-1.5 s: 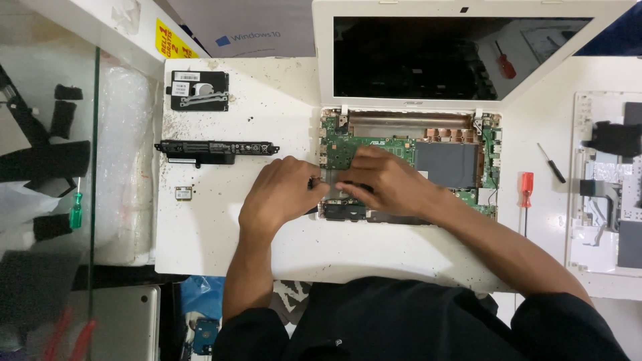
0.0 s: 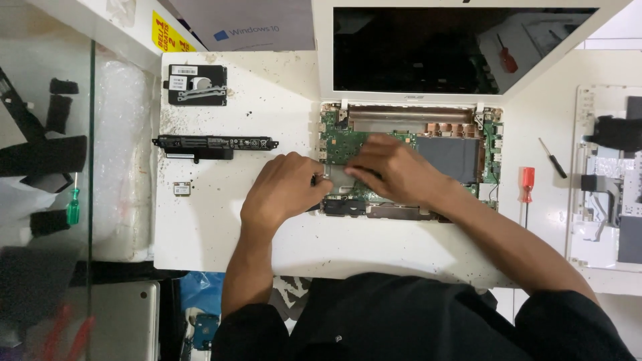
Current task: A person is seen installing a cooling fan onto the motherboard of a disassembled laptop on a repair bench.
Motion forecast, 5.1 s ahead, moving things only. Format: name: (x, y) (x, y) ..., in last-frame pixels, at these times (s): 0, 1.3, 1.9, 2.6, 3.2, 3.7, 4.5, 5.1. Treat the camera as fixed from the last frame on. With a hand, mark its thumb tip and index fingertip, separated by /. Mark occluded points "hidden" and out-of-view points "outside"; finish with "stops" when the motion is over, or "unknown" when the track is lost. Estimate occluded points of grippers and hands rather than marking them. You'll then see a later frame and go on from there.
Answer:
small black cleaning brush: (367, 173) (398, 143) (371, 182) (382, 188) (393, 198) (401, 188) (397, 199) (393, 197)
left hand: (320, 181)/(310, 199) (321, 180)/(311, 197) (322, 179)/(311, 197) (327, 180)/(316, 198) (344, 185)/(329, 202) (346, 186)/(332, 201) stops
right hand: (346, 175)/(349, 173) (381, 146)/(378, 142) (370, 188)/(372, 188) (385, 202)/(388, 201) (394, 213)/(398, 211) (400, 196)/(402, 195) (399, 220)/(399, 216) (395, 215)/(395, 211)

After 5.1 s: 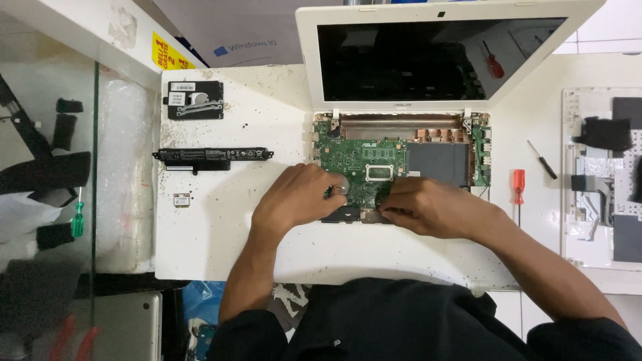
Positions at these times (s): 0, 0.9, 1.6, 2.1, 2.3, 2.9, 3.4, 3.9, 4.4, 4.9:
small black cleaning brush: (382, 202) (393, 193) (394, 201) (401, 186) (392, 205) (393, 205) (393, 204) (396, 193) (392, 204) (396, 208)
left hand: (336, 193)/(327, 207) (344, 196)/(331, 208) (349, 200)/(337, 212) (350, 201)/(337, 212) (350, 201)/(336, 211) (349, 201)/(334, 212) (350, 203)/(336, 213) (349, 201)/(338, 211) stops
right hand: (384, 219)/(385, 215) (394, 207)/(393, 205) (392, 213)/(392, 213) (398, 195)/(398, 196) (392, 221)/(399, 225) (391, 222)/(398, 226) (389, 220)/(396, 224) (393, 204)/(396, 207) (394, 219)/(397, 221) (395, 222)/(396, 223)

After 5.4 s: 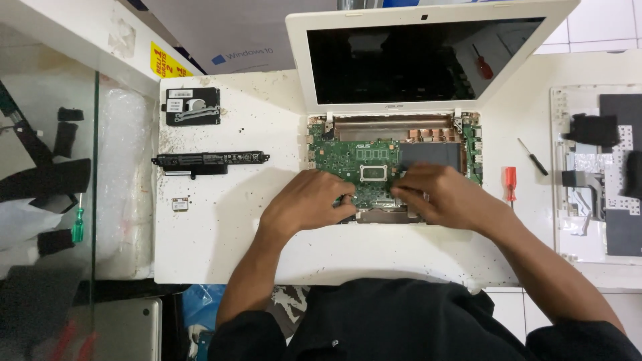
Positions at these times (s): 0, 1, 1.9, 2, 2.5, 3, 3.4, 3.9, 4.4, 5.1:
small black cleaning brush: (395, 185) (391, 197) (404, 190) (401, 200) (403, 191) (396, 205) (400, 192) (402, 194) (400, 203) (398, 195)
left hand: (349, 201)/(338, 214) (349, 200)/(336, 213) (360, 205)/(346, 213) stops
right hand: (396, 198)/(395, 199) (390, 208)/(390, 209) (403, 199)/(400, 195) (399, 210)/(398, 206) (401, 200)/(399, 196) (392, 215)/(393, 212) (399, 202)/(399, 198) (402, 201)/(398, 200) (398, 218)/(395, 216) (398, 205)/(395, 205)

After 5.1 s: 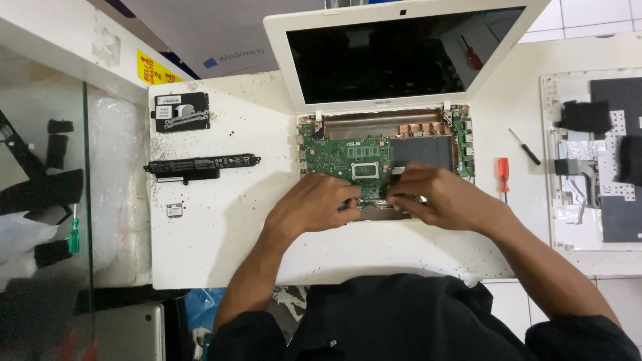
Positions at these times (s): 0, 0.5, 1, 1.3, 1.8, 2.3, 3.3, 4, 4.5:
small black cleaning brush: (389, 193) (387, 204) (392, 190) (394, 197) (400, 185) (392, 195) (396, 188) (400, 179) (410, 174)
right hand: (389, 203)/(387, 203) (386, 217)/(383, 216) (391, 201)/(387, 200) (392, 208)/(389, 207) (394, 191)/(393, 190) (393, 207)/(386, 205) (394, 197)/(394, 198) (396, 186)/(396, 182) (402, 182)/(400, 178)

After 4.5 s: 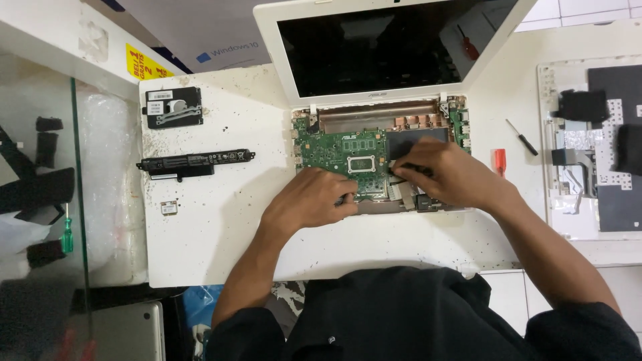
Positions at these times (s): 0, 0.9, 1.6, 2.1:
small black cleaning brush: (406, 166) (393, 135) (392, 151) (376, 128)
right hand: (399, 174)/(396, 170) (379, 136)/(379, 131) (376, 157)/(375, 153) (362, 131)/(365, 126)

